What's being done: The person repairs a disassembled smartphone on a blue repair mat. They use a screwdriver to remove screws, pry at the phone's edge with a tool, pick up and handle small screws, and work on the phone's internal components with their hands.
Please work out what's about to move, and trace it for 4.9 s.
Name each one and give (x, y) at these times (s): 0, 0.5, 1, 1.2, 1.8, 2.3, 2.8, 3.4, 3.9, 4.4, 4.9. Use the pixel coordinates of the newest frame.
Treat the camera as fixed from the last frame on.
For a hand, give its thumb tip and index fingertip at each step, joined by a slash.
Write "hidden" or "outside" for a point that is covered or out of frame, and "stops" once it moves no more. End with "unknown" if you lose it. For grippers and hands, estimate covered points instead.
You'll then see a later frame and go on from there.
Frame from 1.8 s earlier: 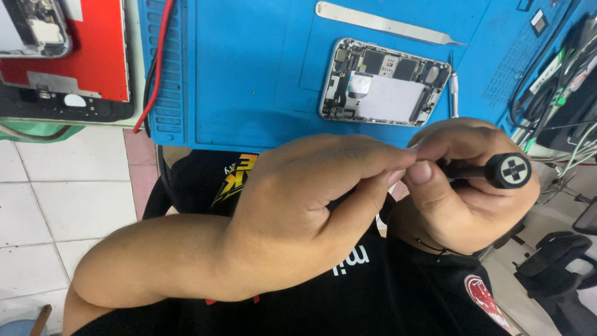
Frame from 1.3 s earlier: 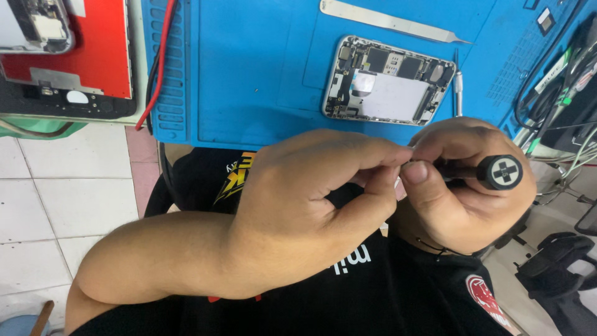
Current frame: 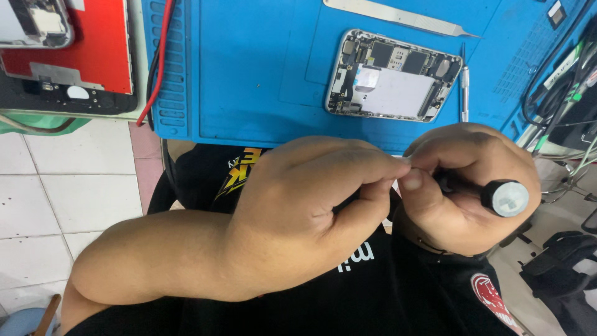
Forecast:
dark grey precision screwdriver: (465, 189) (456, 184) (492, 194) (468, 158) (440, 190) (410, 184) (393, 185) (393, 186) (403, 181) (387, 177) (392, 175)
tiny dark phone component: hidden hidden hidden (322, 229) (357, 264) (369, 267) (370, 267) (359, 264) (361, 260) (354, 262) (350, 254)
left hand: (392, 182)/(393, 168) (388, 184)/(394, 167) (358, 202)/(362, 183) (318, 242)/(315, 214) (347, 274)/(347, 257) (346, 276)/(352, 271) (349, 279)/(353, 270) (347, 269)/(347, 258) (354, 268)/(350, 256) (351, 270)/(347, 258) (341, 260)/(342, 250)
right hand: (402, 169)/(422, 161) (399, 171)/(420, 161) (473, 191)/(468, 167) (480, 178)/(473, 159) (443, 189)/(431, 172) (414, 194)/(408, 166) (403, 196)/(399, 175) (385, 188)/(379, 170) (399, 209)/(382, 164) (394, 207)/(374, 167) (399, 212)/(379, 164)

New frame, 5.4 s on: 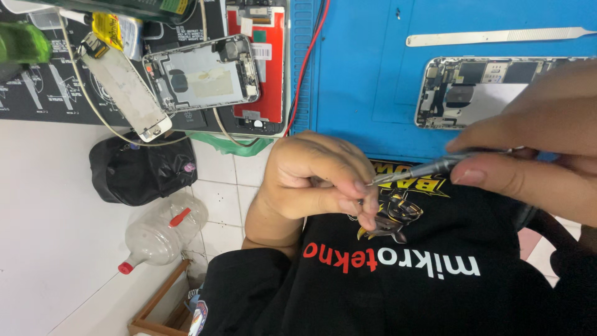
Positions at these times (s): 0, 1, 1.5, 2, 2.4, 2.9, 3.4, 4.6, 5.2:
dark grey precision screwdriver: (466, 161) (458, 160) (452, 163) (450, 168) (452, 172) (462, 196) (471, 194) (479, 175) (482, 156)
tiny dark phone component: (361, 200) (357, 195) (354, 204) (354, 210) (356, 212) (358, 225) (363, 232) (375, 225) (377, 218)
left hand: (351, 207)/(354, 191) (349, 200)/(351, 186) (349, 210)/(347, 196) (348, 213)/(348, 201) (348, 214)/(349, 205) (349, 227)/(351, 219) (356, 228)/(353, 222) (363, 222)/(366, 219) (367, 219)/(372, 209)
right hand: (458, 189)/(454, 151) (457, 185)/(452, 155) (454, 192)/(445, 156) (446, 195)/(444, 159) (456, 201)/(442, 166) (483, 227)/(452, 191) (496, 233)/(462, 184) (501, 210)/(483, 164) (476, 176)/(472, 146)

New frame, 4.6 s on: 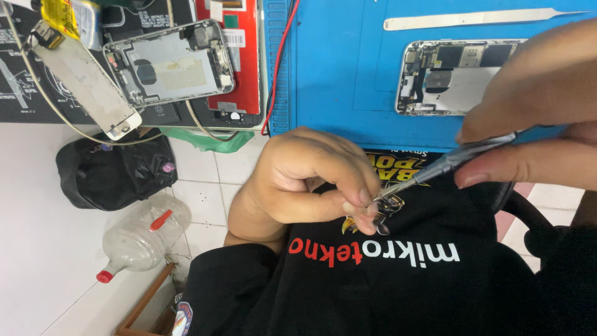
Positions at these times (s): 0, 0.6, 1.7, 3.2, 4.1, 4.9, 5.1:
dark grey precision screwdriver: (466, 153) (469, 133) (471, 112) (470, 156) (480, 152) (495, 165) (496, 92)
tiny dark phone component: (367, 206) (369, 199) (371, 193) (370, 221) (409, 162) (423, 149) hidden
left hand: (354, 204)/(358, 200) (358, 201)/(363, 189) (356, 200)/(367, 183) (355, 214)/(363, 207) (396, 178)/(370, 123) (408, 167)/(414, 131) (385, 98)/(383, 69)
right hand: (490, 187)/(470, 141) (464, 153)/(459, 124) (457, 137)/(451, 115) (481, 188)/(459, 146) (426, 176)/(426, 148) (421, 153)/(444, 129) (433, 107)/(464, 93)

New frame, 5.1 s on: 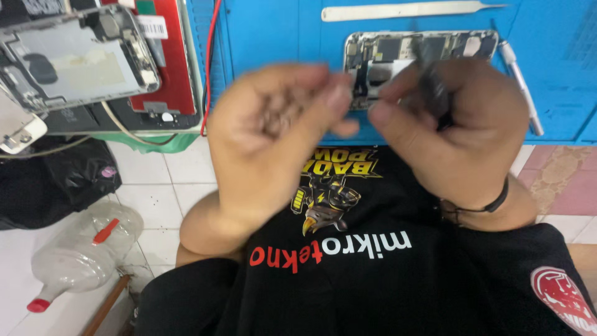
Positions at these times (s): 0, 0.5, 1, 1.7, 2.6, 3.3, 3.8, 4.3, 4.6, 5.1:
dark grey precision screwdriver: (434, 91) hidden hidden (562, 194) (409, 180) (405, 156) (409, 169) (405, 181) (400, 184) (390, 185)
tiny dark phone component: hidden hidden hidden hidden hidden (382, 169) (367, 173) (341, 179) (340, 189) (335, 187)
left hand: (329, 101)/(323, 70) (271, 126)/(255, 109) (328, 123)/(329, 116) (343, 137)/(340, 128) (373, 190)/(378, 184) (370, 187)/(376, 170) (360, 185)/(360, 173) (343, 189)/(329, 186) (346, 194)/(327, 197) (346, 190)/(330, 195)
right hand: (378, 107)/(405, 93) (584, 134)/(551, 126) (559, 203)/(532, 186) (532, 205)/(515, 190) (392, 188)/(399, 174) (387, 175)/(402, 161) (407, 181)/(403, 163) (410, 185)/(405, 166) (402, 189)/(400, 170) (393, 189)/(389, 173)

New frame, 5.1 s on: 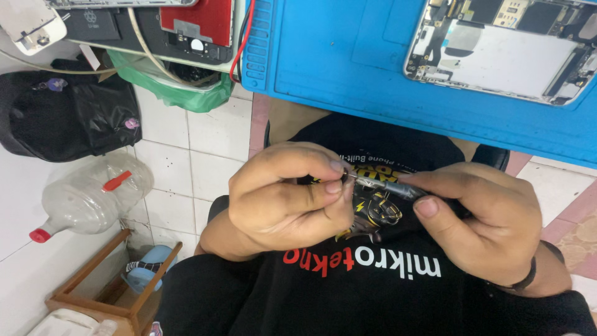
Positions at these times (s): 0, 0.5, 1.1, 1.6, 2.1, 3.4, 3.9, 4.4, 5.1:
dark grey precision screwdriver: (415, 193) (412, 194) (419, 190) (478, 216) (534, 174) (495, 205) (488, 161) (477, 163) (476, 142)
tiny dark phone component: (344, 176) (345, 177) (347, 176) (474, 287) (472, 217) (430, 256) hidden hidden (416, 169)
left hand: (357, 185)/(334, 185) (360, 190)/(336, 187) (362, 184)/(342, 186) (457, 288)/(473, 331) (490, 282)/(551, 312) (417, 259)/(413, 250) (425, 236)/(444, 229) (425, 213)/(445, 212) (401, 166)/(389, 70)
right hand: (418, 200)/(418, 178) (421, 199)/(412, 183) (430, 192)/(416, 181) (490, 223)/(466, 198) (472, 205)/(475, 183) (497, 220)/(492, 188) (471, 200)/(447, 178) (441, 184)/(426, 179) (429, 162)/(453, 159)

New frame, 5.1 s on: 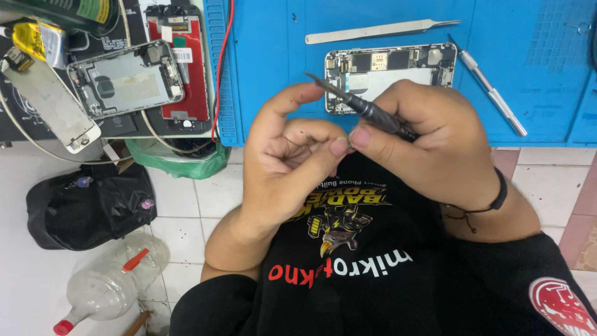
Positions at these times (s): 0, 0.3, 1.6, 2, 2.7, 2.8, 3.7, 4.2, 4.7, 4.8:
dark grey precision screwdriver: (381, 118) (378, 96) (429, 112) (408, 148) (366, 172) (366, 174) (365, 180) stops
tiny dark phone component: (351, 146) (345, 124) (347, 108) (311, 114) (276, 154) (274, 156) (269, 157) (266, 154) (266, 158) (263, 159)
left hand: (338, 145)/(314, 87) (338, 143)/(311, 74) (342, 127)/(329, 119) (312, 127)/(295, 127) (290, 152)/(262, 158) (291, 156)/(263, 160) (281, 159)/(258, 167) (278, 156)/(255, 166) (277, 157)/(254, 168) (279, 162)/(254, 171)
right hand: (357, 138)/(373, 134) (358, 130)/(361, 112) (424, 126)/(412, 111) (408, 152)/(412, 133) (373, 179)/(376, 153) (375, 182)/(376, 155) (372, 193)/(377, 169) (369, 189)/(373, 170) (360, 195)/(374, 163) (365, 192)/(372, 168)

